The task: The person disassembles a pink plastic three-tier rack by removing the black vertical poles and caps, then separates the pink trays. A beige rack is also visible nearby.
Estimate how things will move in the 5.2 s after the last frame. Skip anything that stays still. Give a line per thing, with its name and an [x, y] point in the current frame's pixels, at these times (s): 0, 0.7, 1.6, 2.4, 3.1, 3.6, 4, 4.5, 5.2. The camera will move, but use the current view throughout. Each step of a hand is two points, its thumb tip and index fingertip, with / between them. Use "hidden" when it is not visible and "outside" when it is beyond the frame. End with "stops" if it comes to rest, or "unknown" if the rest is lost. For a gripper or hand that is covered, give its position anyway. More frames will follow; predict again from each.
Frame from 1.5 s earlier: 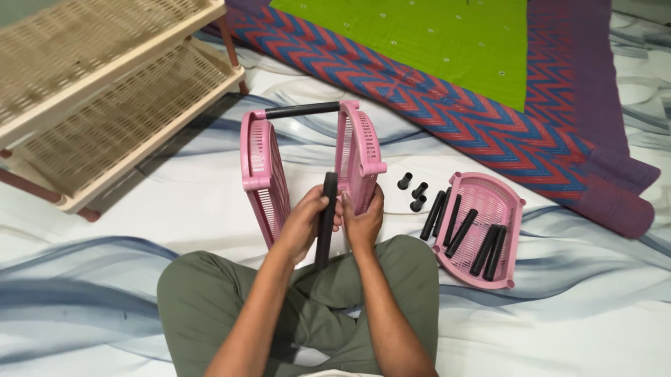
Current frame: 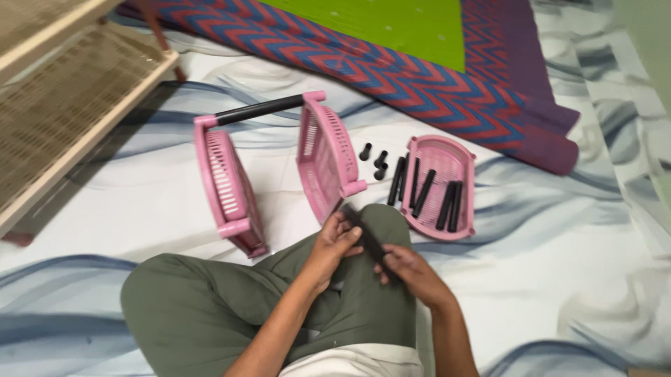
pink plastic tray: [231, 191] [231, 191] [204, 175] [186, 153] [183, 155] [187, 156] [192, 155] [192, 150] [205, 148]
pink plastic tray: [326, 159] [326, 159] [301, 159] [253, 138] [253, 141] [246, 84] [254, 122] [264, 123] [277, 138]
black plastic pole: [369, 243] [452, 207] [433, 219] stops
black plastic pole: [260, 109] [260, 109] [228, 107] [230, 159] [229, 165] [230, 163] [233, 168] [236, 171] [238, 178]
left hand: [356, 229]/[354, 216] [351, 290]/[364, 264] [216, 190]/[199, 155] [220, 183]/[216, 176] [211, 182]/[214, 182] stops
right hand: [391, 256]/[381, 247] [452, 208]/[459, 199] [334, 191]/[333, 172] [316, 183]/[332, 158] [247, 185]/[250, 177] [245, 166]/[242, 162] [250, 192]/[248, 187] [256, 179]/[237, 171] [253, 185]/[244, 178]

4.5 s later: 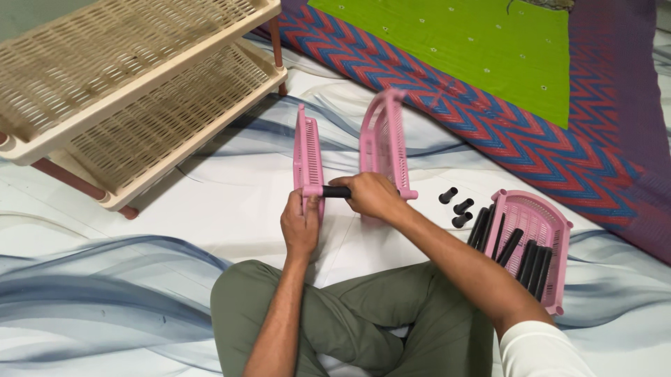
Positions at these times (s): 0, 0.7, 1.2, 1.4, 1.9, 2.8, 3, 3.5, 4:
pink plastic tray: [308, 162] [317, 162] [312, 160] [313, 157] [311, 161] [296, 166] [305, 186] [306, 215] [306, 215]
pink plastic tray: [384, 149] [392, 165] [384, 168] [383, 170] [380, 168] [381, 182] [385, 175] [360, 164] [326, 171]
black plastic pole: [361, 193] [360, 198] [354, 199] [357, 199] [357, 201] [399, 177] [414, 175] [430, 173] [402, 181]
left hand: [314, 195]/[311, 192] [312, 195]/[310, 191] [309, 194]/[308, 192] [309, 193]/[306, 191] [311, 191]/[314, 195] [304, 198]/[298, 197] [335, 220]/[320, 212] [323, 216]/[330, 208] [329, 210]/[318, 191]
right hand: [349, 197]/[332, 186] [344, 202]/[336, 194] [358, 210]/[368, 173] [380, 213]/[405, 177] [385, 203]/[398, 182] [405, 195]/[418, 186] [417, 192]/[430, 183] [407, 191]/[406, 188] [374, 201]/[371, 201]

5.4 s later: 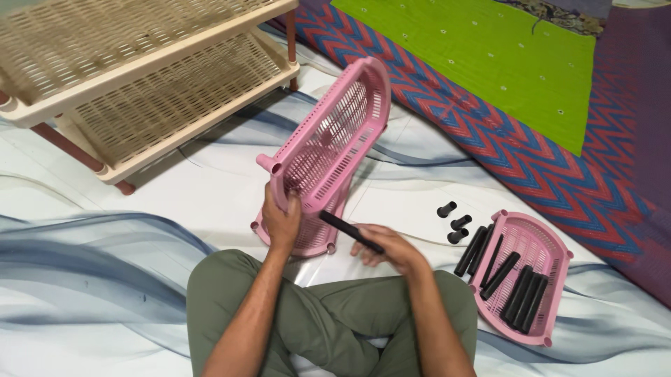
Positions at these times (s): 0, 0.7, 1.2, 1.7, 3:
pink plastic tray: [330, 138] [315, 125] [308, 123] [301, 119] [335, 164]
black plastic pole: [352, 232] [322, 237] [326, 235] [328, 231] [521, 260]
left hand: [293, 194]/[280, 180] [264, 183]/[262, 182] [260, 185]/[256, 181] [252, 183]/[247, 179] [306, 193]/[312, 190]
right hand: [365, 230]/[353, 232] [323, 236]/[310, 245] [334, 230]/[318, 245] [332, 238]/[313, 244] [513, 241]/[538, 238]

